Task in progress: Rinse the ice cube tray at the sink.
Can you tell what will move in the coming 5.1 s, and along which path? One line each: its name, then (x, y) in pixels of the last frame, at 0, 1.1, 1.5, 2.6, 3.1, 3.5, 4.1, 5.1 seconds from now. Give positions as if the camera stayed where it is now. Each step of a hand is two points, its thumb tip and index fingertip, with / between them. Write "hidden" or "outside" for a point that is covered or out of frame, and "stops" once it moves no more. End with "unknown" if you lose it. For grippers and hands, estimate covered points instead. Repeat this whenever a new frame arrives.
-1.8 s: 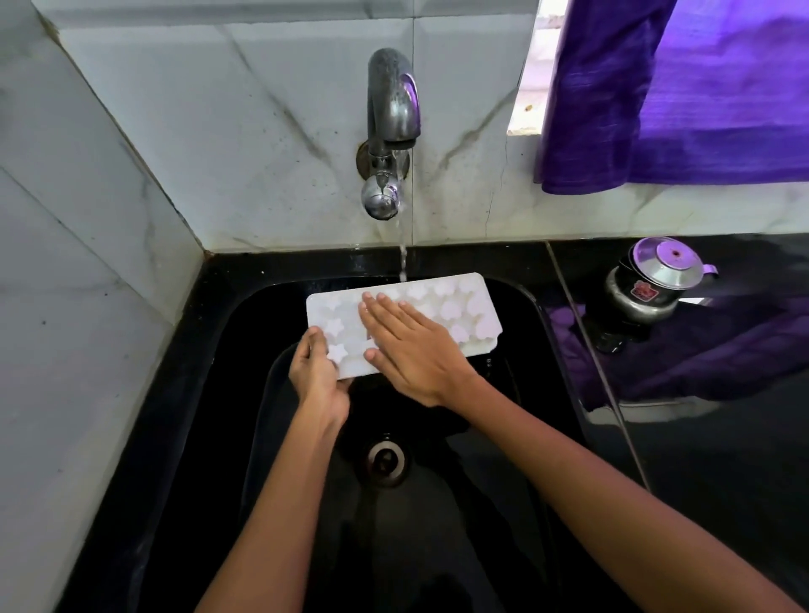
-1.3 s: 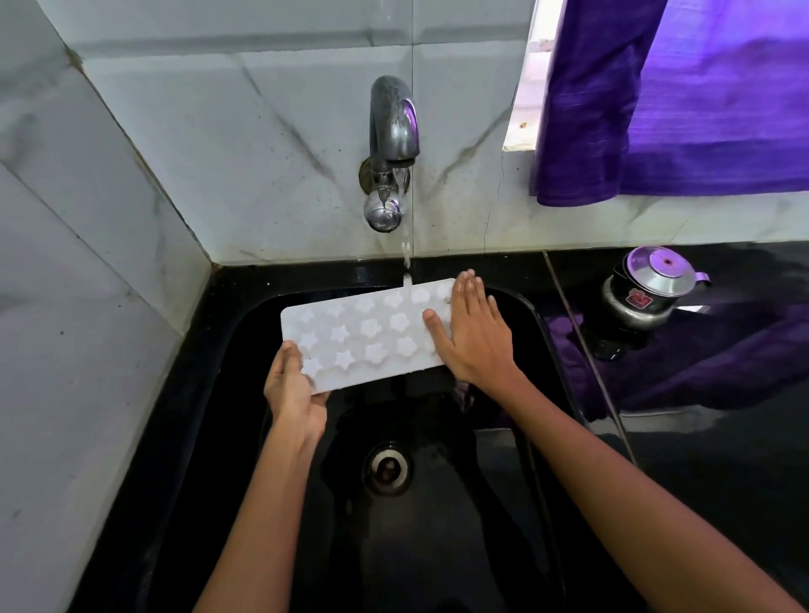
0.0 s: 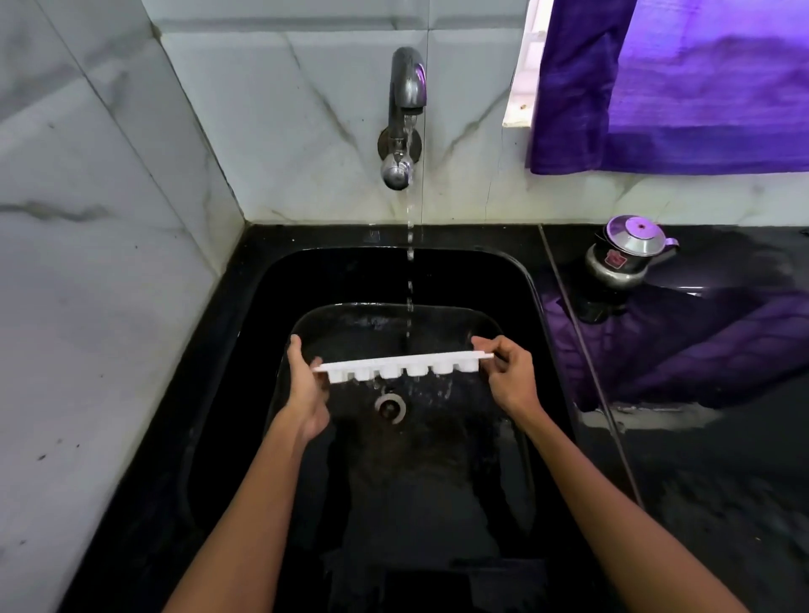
white ice cube tray: (403, 365) (361, 312) (348, 297) (352, 301) (352, 305) (353, 301) (350, 293) (354, 288)
left hand: (298, 333)/(349, 352) (273, 308)/(279, 319) (264, 297)/(271, 307) (271, 306)/(279, 313) (272, 314)/(280, 322) (274, 318)/(284, 327) (269, 310)/(278, 319) (275, 304)/(284, 314)
right hand: (486, 364)/(478, 359) (410, 266)/(409, 267) (395, 264)/(404, 268) (393, 262)/(408, 261) (389, 271)/(398, 266) (396, 268)/(417, 260) (394, 283)/(403, 264) (395, 277)/(409, 256)

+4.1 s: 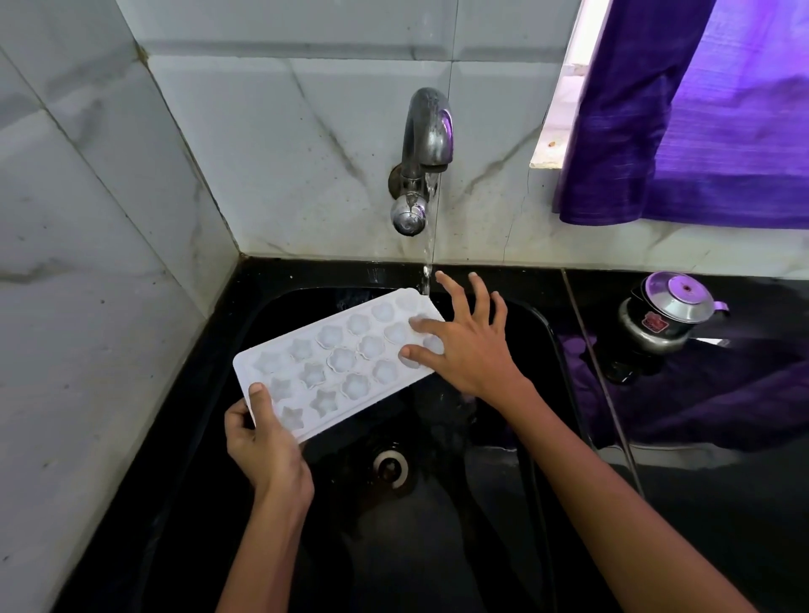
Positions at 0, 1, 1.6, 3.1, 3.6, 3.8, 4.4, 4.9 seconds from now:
white ice cube tray: (349, 360) (354, 353) (335, 340) (364, 349) (372, 345) (376, 347) (390, 347) (388, 347)
left hand: (253, 381)/(263, 393) (260, 374)/(271, 384) (243, 360)/(251, 373) (270, 357)/(277, 369) (279, 347)/(287, 360) (282, 342)/(289, 354) (296, 332)/(302, 345) (297, 335)/(302, 351)
right hand: (401, 348)/(411, 321) (403, 342)/(418, 313) (413, 346)/(411, 325) (432, 364)/(441, 345) (418, 337)/(437, 324) (410, 330)/(418, 311) (419, 328)/(425, 318) (427, 331)/(437, 325)

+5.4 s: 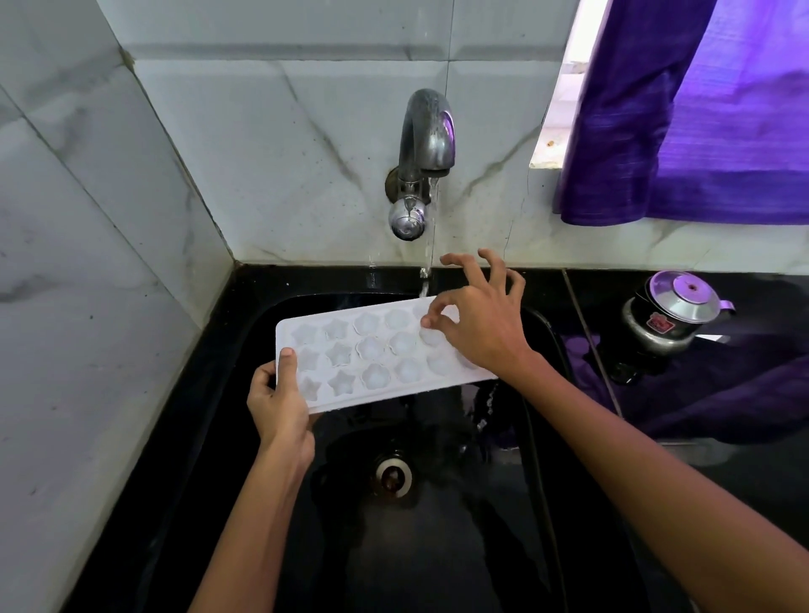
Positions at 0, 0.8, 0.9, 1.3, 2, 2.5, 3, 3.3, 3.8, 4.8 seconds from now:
white ice cube tray: (383, 351) (379, 348) (379, 349) (379, 353) (381, 346) (368, 332) (373, 341) (374, 335) (380, 338) (406, 348)
left hand: (287, 346)/(294, 360) (285, 342)/(292, 358) (285, 348)/(292, 362) (290, 352)/(296, 365) (291, 347)/(297, 359) (281, 343)/(290, 356) (283, 345)/(291, 358) (287, 340)/(295, 352) (293, 342)/(298, 354) (318, 334)/(322, 349)
right hand: (420, 319)/(429, 317) (417, 342)/(422, 338) (417, 344)/(428, 338) (420, 347)/(429, 338) (422, 339)/(421, 333) (414, 352)/(418, 333) (417, 371)/(432, 343) (422, 363)/(427, 346) (425, 360)/(430, 347) (410, 328)/(414, 322)

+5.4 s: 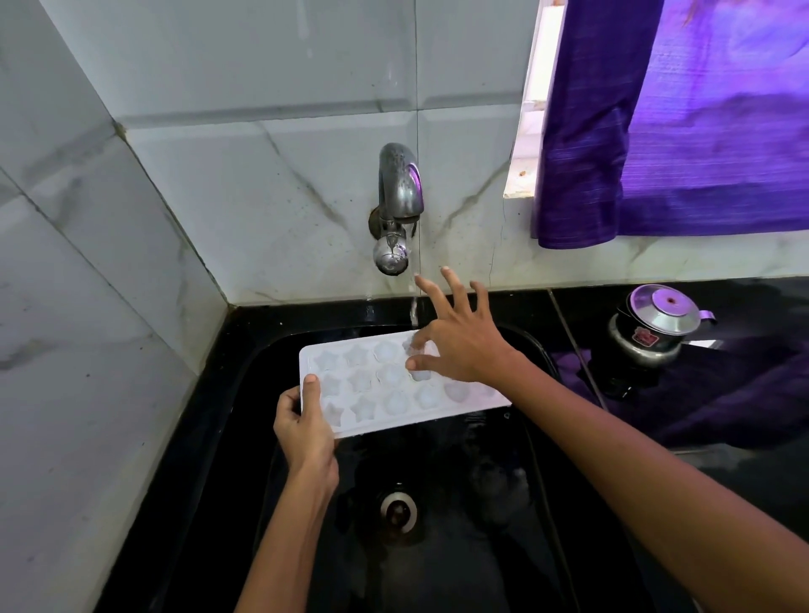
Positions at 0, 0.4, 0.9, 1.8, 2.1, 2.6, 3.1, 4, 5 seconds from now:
white ice cube tray: (404, 380) (401, 379) (390, 355) (402, 361) (398, 360) (386, 350) (387, 356) (413, 367) (428, 377)
left hand: (311, 373)/(316, 386) (311, 373)/(318, 388) (304, 362)/(310, 377) (313, 361)/(320, 376) (311, 362)/(319, 375) (303, 363)/(308, 373) (303, 367)/(310, 379) (327, 363)/(335, 377) (339, 369)/(346, 381)
right hand: (402, 363)/(414, 350) (403, 360)/(404, 351) (401, 359)/(400, 349) (409, 371)/(409, 361) (405, 369)/(411, 358) (403, 375)/(403, 357) (404, 390)/(414, 368) (408, 375)/(439, 371) (400, 368)/(409, 353)

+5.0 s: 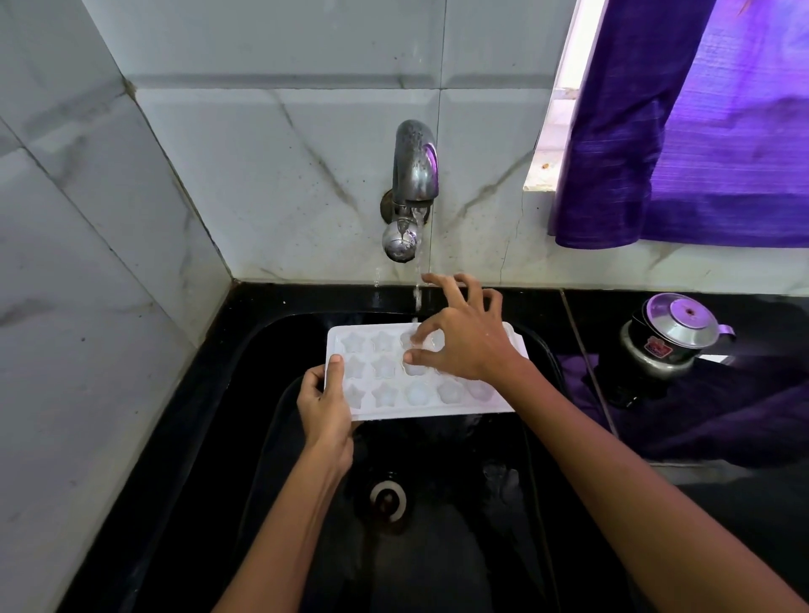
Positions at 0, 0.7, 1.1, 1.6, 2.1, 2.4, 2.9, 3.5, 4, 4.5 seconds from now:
white ice cube tray: (429, 370) (424, 361) (427, 355) (429, 349) (432, 340) (428, 338) (424, 335) (433, 341) (454, 363) (452, 369)
left hand: (338, 354)/(344, 367) (334, 348)/(340, 360) (337, 342)/(342, 354) (338, 336)/(343, 349) (340, 331)/(345, 344) (334, 333)/(337, 345) (336, 327)/(340, 339) (347, 330)/(351, 343) (369, 344)/(375, 356) (365, 350)/(371, 363)
right hand: (400, 358)/(410, 343) (399, 353)/(417, 345) (400, 371)/(413, 355) (401, 365)/(413, 346) (404, 357)/(408, 343) (402, 358)/(413, 358) (404, 383)/(406, 360) (411, 391)/(422, 365) (403, 347)/(418, 340) (391, 356)/(406, 341)

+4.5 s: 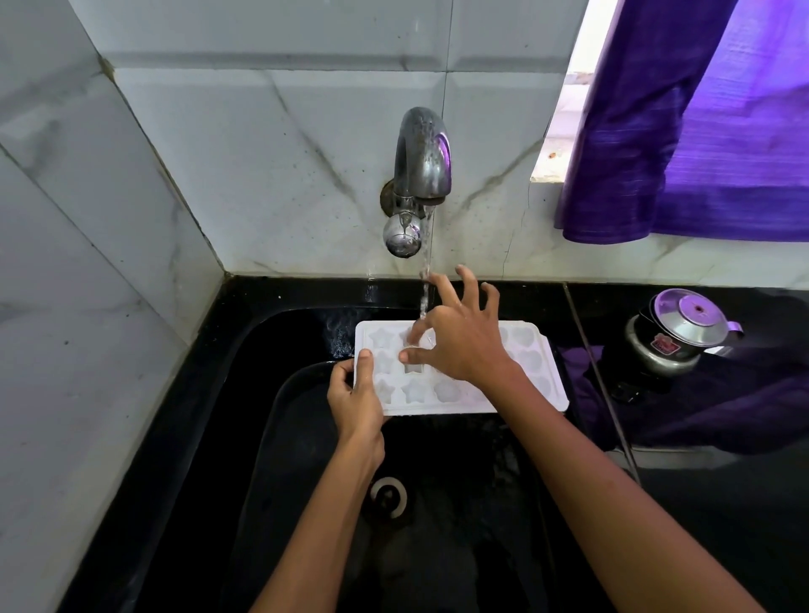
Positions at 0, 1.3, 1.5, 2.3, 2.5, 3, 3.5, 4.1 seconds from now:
white ice cube tray: (456, 368) (463, 356) (463, 357) (450, 350) (457, 353) (475, 365) (490, 373) (495, 375)
left hand: (366, 349)/(372, 362) (376, 337)/(381, 348) (376, 340)/(382, 351) (366, 335)/(373, 348) (370, 335)/(377, 348) (381, 346)/(396, 357) (394, 347)/(407, 363) (395, 349)/(410, 360)
right hand: (394, 355)/(408, 339) (404, 371)/(415, 358) (404, 373)/(414, 358) (398, 395)/(413, 377) (401, 396)/(407, 379) (400, 350)/(410, 340) (398, 361)/(414, 341) (400, 360)/(414, 346)

